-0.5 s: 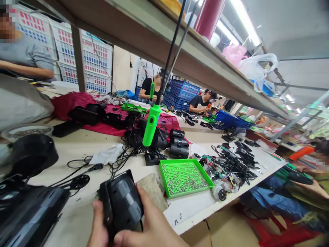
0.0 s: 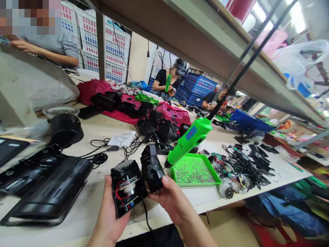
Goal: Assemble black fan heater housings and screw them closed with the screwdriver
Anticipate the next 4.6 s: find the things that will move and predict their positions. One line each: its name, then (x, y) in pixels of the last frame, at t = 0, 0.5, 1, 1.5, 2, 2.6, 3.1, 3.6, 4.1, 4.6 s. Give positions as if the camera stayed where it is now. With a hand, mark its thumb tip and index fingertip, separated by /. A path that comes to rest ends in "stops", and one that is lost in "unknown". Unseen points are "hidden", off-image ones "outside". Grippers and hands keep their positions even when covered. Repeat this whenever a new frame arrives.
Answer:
black heater housing with motor and cord: (127, 187) (127, 189) (123, 193) (126, 190) (125, 190) (127, 188) (126, 184) (128, 186) (135, 183) (135, 183)
black housing cover with bracket: (153, 168) (155, 168) (155, 170) (154, 168) (156, 163) (151, 162) stops
left hand: (113, 178)/(124, 169) (113, 178)/(126, 167) (109, 182)/(122, 169) (114, 180)/(127, 170) (110, 181)/(123, 170) (108, 182)/(125, 172) (113, 178)/(130, 178) (114, 180)/(130, 179) (134, 176)/(134, 176) (133, 177)/(134, 175)
right hand: (161, 178)/(151, 175) (167, 174)/(152, 172) (168, 180)/(149, 174) (168, 172)/(152, 173) (156, 173)/(153, 167) (148, 195)/(147, 188) (121, 205)/(123, 201) (135, 193)/(132, 194) (140, 189)/(141, 189) (139, 188)/(140, 188)

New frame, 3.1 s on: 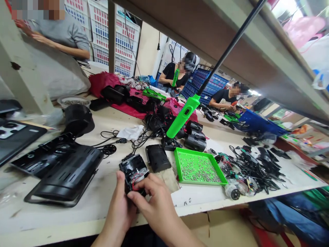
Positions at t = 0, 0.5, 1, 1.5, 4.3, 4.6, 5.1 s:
black heater housing with motor and cord: (135, 176) (136, 177) (143, 175) (144, 175) (145, 180) stops
left hand: (122, 169)/(139, 170) (123, 170)/(139, 171) (143, 169)/(142, 168) (142, 169)/(141, 168) (144, 188)/(131, 163) (151, 189)/(132, 161) (148, 188)/(133, 159)
right hand: (130, 194)/(131, 192) (143, 185)/(140, 185) (148, 181)/(149, 182) (148, 180)/(148, 180) (160, 170)/(158, 165) (151, 179)/(155, 180) (154, 178)/(157, 180)

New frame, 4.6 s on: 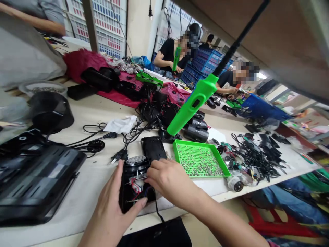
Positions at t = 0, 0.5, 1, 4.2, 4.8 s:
black heater housing with motor and cord: (136, 183) (139, 181) (138, 184) (144, 180) (143, 180)
left hand: (144, 193)/(120, 161) (142, 189)/(122, 160) (146, 193)/(123, 163) (138, 191)/(128, 166) (139, 198)/(133, 172)
right hand: (146, 180)/(150, 180) (149, 177)/(153, 180) (142, 180)/(150, 177) (158, 194)/(153, 190) (148, 199)/(151, 199)

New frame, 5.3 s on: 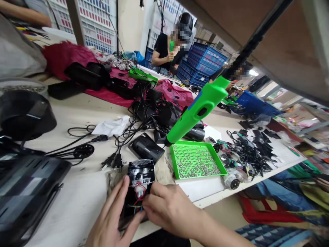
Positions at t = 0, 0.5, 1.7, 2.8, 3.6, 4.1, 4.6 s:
black heater housing with motor and cord: (139, 187) (137, 186) (141, 187) (142, 181) (144, 178) (142, 178) (144, 179)
left hand: (136, 208)/(128, 181) (138, 207)/(125, 177) (146, 197)/(129, 168) (137, 216)/(146, 209) (149, 208)/(151, 200) unknown
right hand: (144, 208)/(146, 208) (148, 201)/(145, 197) (150, 198)/(151, 199) (166, 234)/(163, 236) (167, 197)/(160, 189) (161, 195)/(157, 189) (160, 198)/(156, 193)

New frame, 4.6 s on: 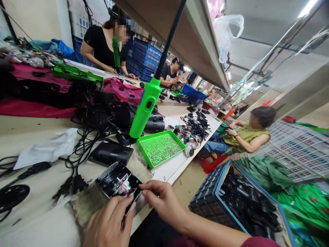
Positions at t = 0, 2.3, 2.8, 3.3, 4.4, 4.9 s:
black heater housing with motor and cord: (119, 185) (119, 188) (114, 201) (110, 204) (98, 189) (104, 190)
right hand: (140, 192)/(135, 191) (138, 181)/(130, 184) (132, 172)/(125, 166) (118, 165)/(119, 146) (123, 211)/(120, 188) unknown

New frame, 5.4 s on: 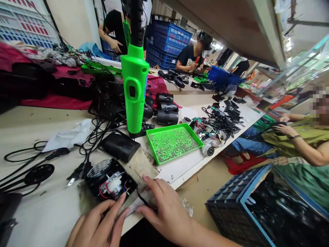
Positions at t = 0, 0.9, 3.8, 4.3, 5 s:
right hand: (136, 208)/(140, 179) (141, 192)/(132, 185) (156, 222)/(159, 205) (193, 170)/(178, 164) (158, 189)/(154, 176)

